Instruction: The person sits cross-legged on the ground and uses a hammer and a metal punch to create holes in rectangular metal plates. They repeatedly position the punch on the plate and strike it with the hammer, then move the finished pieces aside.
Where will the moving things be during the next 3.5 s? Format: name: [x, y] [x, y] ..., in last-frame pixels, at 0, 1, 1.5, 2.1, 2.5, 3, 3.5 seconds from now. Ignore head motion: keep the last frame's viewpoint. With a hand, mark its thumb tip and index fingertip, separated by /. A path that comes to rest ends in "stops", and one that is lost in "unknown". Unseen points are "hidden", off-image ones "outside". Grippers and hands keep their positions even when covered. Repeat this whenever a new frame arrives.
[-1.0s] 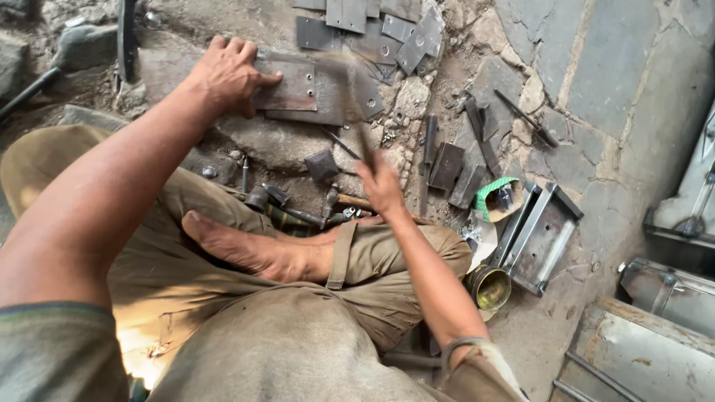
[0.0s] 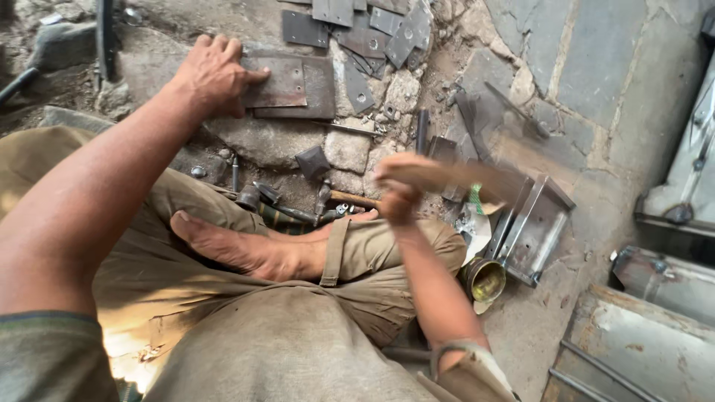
wooden-handled hammer: [452, 179] [338, 94] [358, 91] [339, 118] [352, 96] [331, 88] [328, 121]
long rectangular metal plate: [218, 80] [235, 116] [240, 112] [239, 111] [235, 109] [239, 107] [232, 107]
left hand: [239, 121]/[266, 71] [260, 96]/[231, 79] [262, 94]/[226, 66] [260, 93]/[229, 67] [259, 93]/[225, 66] [253, 105]/[228, 75] [249, 102]/[220, 73]
right hand: [395, 169]/[398, 152] [355, 148]/[357, 159] [367, 167]/[366, 166] [350, 170]/[356, 179] [354, 153]/[354, 159] [348, 141]/[351, 156] [343, 162]/[352, 167]

